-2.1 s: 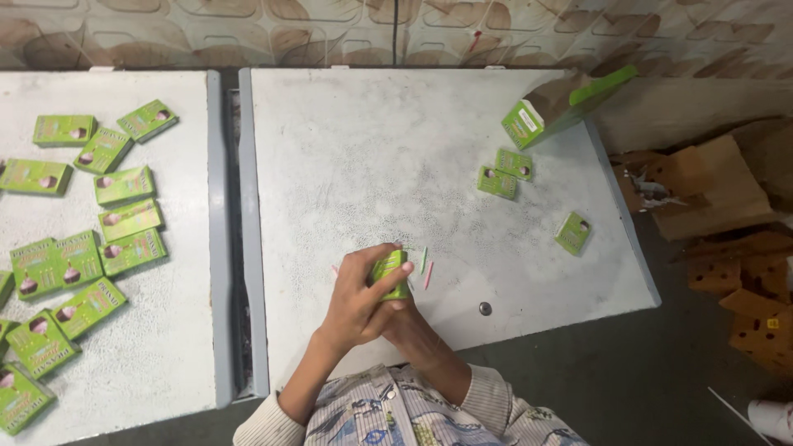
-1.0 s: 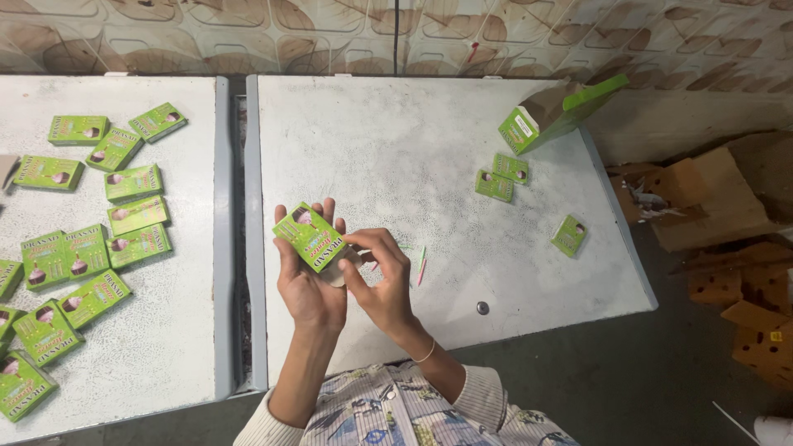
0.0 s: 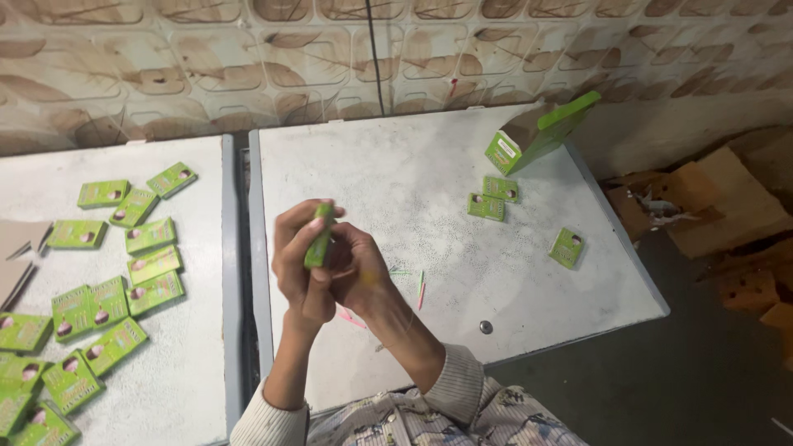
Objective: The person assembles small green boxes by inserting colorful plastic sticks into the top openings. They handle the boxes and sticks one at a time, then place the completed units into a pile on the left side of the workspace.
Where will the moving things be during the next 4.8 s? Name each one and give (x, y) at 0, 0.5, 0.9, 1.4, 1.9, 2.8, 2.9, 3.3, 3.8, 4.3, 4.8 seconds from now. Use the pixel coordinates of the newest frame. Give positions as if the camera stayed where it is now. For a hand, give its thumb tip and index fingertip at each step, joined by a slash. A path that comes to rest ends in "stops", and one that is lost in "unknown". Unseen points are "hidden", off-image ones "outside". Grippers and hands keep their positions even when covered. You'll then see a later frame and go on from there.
small green box: (320, 238) (289, 216) (298, 217) (360, 232) (431, 223) (471, 229) stops
pink stick: hidden (334, 245) (352, 248) hidden hidden (424, 286) (415, 288) (402, 298) (412, 284) (398, 276) (382, 257)
left hand: (319, 269)/(322, 220) (248, 226)/(258, 188) (283, 232)/(277, 205) (375, 251)/(370, 224) (443, 254)/(467, 220) (408, 288)/(423, 287) (407, 298)/(414, 294) (388, 305)/(391, 297) (358, 299)/(357, 278) (390, 276)/(387, 263) (372, 263)/(372, 256)
right hand: (333, 221)/(315, 222) (337, 244)/(339, 210) (359, 237)/(344, 227) (367, 257)/(354, 259) (496, 247)/(486, 247) (439, 264)/(422, 271) (433, 263)/(415, 265) (404, 269)/(400, 258) (412, 267)/(406, 261) (405, 269)/(404, 266) (395, 258)/(397, 260)

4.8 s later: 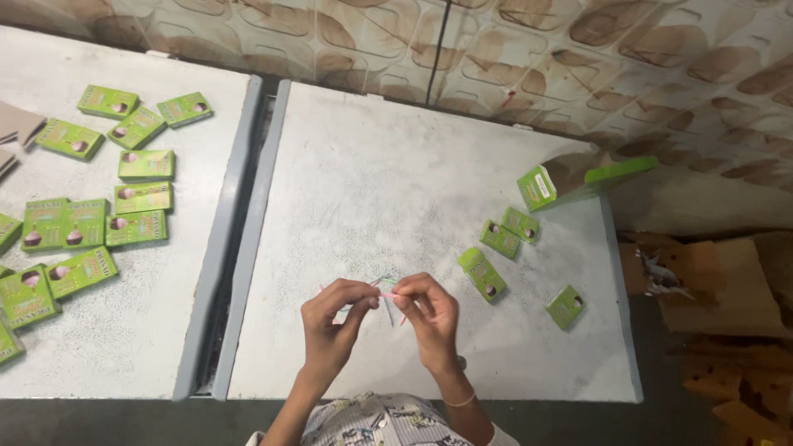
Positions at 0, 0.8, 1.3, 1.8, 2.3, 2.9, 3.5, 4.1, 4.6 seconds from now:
small green box: (482, 274) (471, 269) (464, 266) (351, 266) (287, 305) (229, 355) (229, 373) (265, 390) (264, 324)
pink stick: (385, 296) (514, 308) (327, 337) (342, 300) (304, 312) (316, 321) (305, 311) (351, 327) (345, 315)
left hand: (373, 301)/(375, 294) (453, 311)/(453, 312) (315, 352)/(311, 349) (320, 314)/(317, 301) (293, 302)/(294, 299) (292, 308)/(299, 306) (284, 304)/(282, 303) (325, 318)/(329, 313) (319, 314)/(330, 303)
right hand: (398, 299)/(400, 300) (519, 316)/(532, 277) (456, 279)/(469, 247) (378, 266)/(377, 231) (348, 330)/(361, 250) (331, 339)/(331, 289) (320, 352)/(325, 330) (330, 385)/(329, 358) (359, 328)/(357, 310)

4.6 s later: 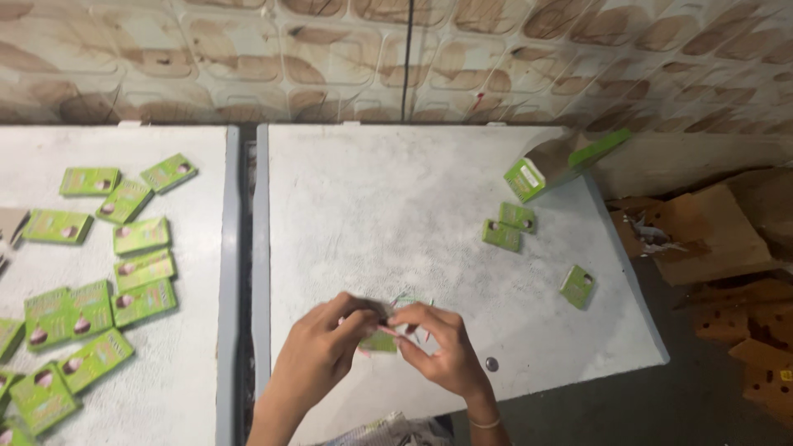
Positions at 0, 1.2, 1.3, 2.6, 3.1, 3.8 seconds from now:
small green box: (378, 334) (304, 309) (297, 304) (297, 304) (297, 304) (312, 296)
green stick: (429, 306) (429, 306) (430, 303) (407, 306) (390, 293) (347, 283)
left hand: (361, 335)/(371, 321) (316, 297)/(310, 267) (318, 295)/(297, 264) (377, 315)/(376, 305) (350, 297)/(320, 270) (305, 319)/(293, 282)
right hand: (398, 341)/(394, 323) (430, 309)/(431, 286) (427, 313)/(438, 299) (427, 305)/(419, 298) (406, 291)/(408, 282) (347, 283)/(346, 279)

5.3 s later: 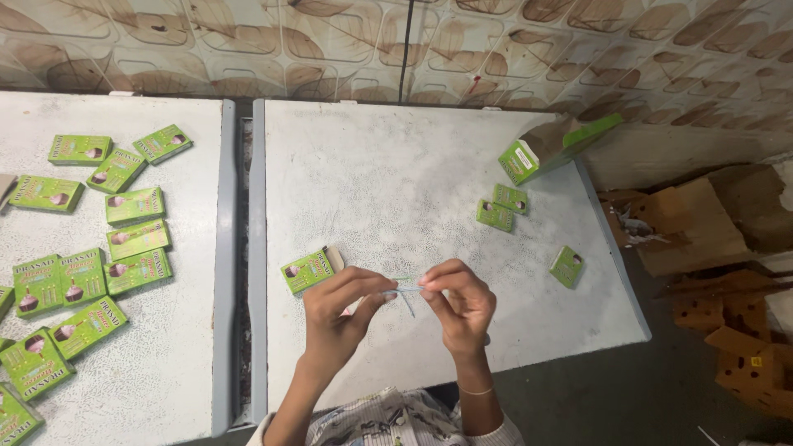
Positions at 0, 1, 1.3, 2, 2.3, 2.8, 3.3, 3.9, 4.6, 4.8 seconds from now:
blue stick: (404, 290) (345, 264) (339, 263) hidden hidden hidden hidden hidden hidden hidden
green stick: (402, 279) (402, 279) (402, 279) (409, 273) (388, 277) (381, 288) (378, 267) (344, 257) hidden hidden
left hand: (388, 292)/(390, 285) (315, 305)/(280, 277) (319, 306)/(286, 276) (337, 294)/(328, 279) (387, 298)/(380, 273) (369, 296)/(364, 286) (349, 289)/(342, 276) (318, 293)/(292, 273) (320, 288)/(303, 269) (350, 294)/(339, 273)
right hand: (422, 287)/(429, 286) (356, 264)/(357, 257) (343, 267)/(342, 262) (401, 272)/(403, 268) (396, 276)/(393, 262) (401, 282)/(397, 283) (394, 270)/(392, 267) (351, 250)/(353, 247) (388, 290)/(386, 287) (382, 292)/(382, 289)

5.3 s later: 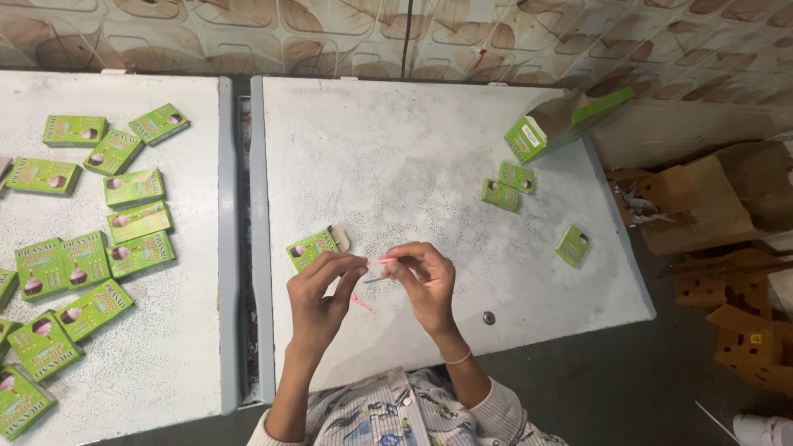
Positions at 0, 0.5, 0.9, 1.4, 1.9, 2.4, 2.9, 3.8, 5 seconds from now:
pink stick: (345, 287) (345, 287) (345, 287) (345, 287) (345, 287) (345, 287) (338, 281) (359, 248) hidden
pink stick: (362, 304) (362, 304) (362, 304) (362, 304) (362, 304) (362, 304) (362, 304) (362, 304) (373, 283)
pink stick: (382, 261) (354, 235) (345, 233) hidden hidden hidden hidden hidden hidden
blue stick: (375, 279) (375, 279) (375, 279) (367, 278) (380, 270) (345, 231) hidden hidden hidden
left hand: (362, 269)/(361, 260) (299, 272)/(281, 252) (298, 278)/(276, 256) (351, 282)/(351, 257) (364, 276)/(365, 263) (299, 277)/(281, 258) (303, 283)/(297, 264) (337, 263)/(335, 248) (361, 292)/(366, 278)
right hand: (388, 263)/(389, 257) (366, 229)/(365, 224) (355, 243)/(348, 235) (379, 278)/(382, 274) (390, 263)/(388, 261) (356, 228)/(359, 221) (348, 286)/(354, 279) (371, 240)/(368, 238) (376, 286)/(379, 282)

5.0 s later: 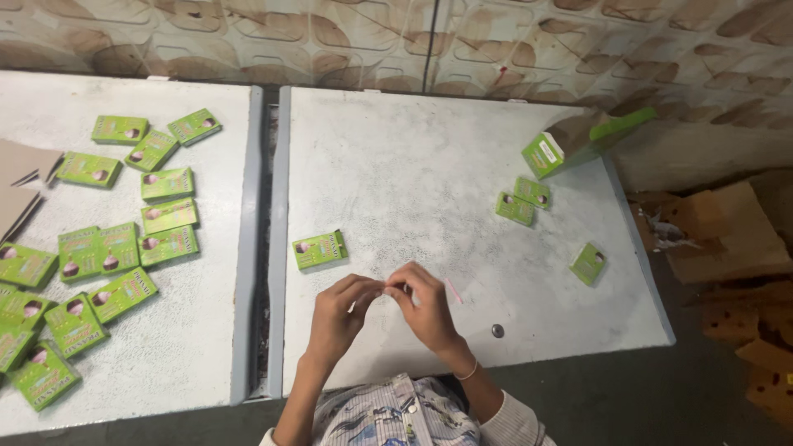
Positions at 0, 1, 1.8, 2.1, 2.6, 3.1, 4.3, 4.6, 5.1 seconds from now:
small green box: (320, 250) (322, 252) (322, 249) (345, 256) (349, 262) (341, 255) stops
pink stick: (385, 287) (351, 247) hidden hidden hidden hidden hidden hidden hidden
gray-blue stick: hidden hidden hidden hidden hidden hidden (401, 280) (391, 260) (385, 249)
left hand: (373, 294)/(378, 280) (314, 276)/(300, 239) (316, 274)/(301, 239) (335, 278)/(322, 241) (340, 286)/(330, 247) (347, 281)/(337, 246) (396, 293)/(397, 267) (394, 300)/(385, 262) (414, 300)/(411, 292)
right hand: (387, 290)/(391, 286) (354, 243)/(353, 241) (395, 272)/(400, 263) (369, 254)/(369, 254) (371, 255)/(378, 240) (398, 280)/(404, 274) (447, 289)/(457, 272) (437, 284)/(441, 285) (446, 290)/(443, 284)

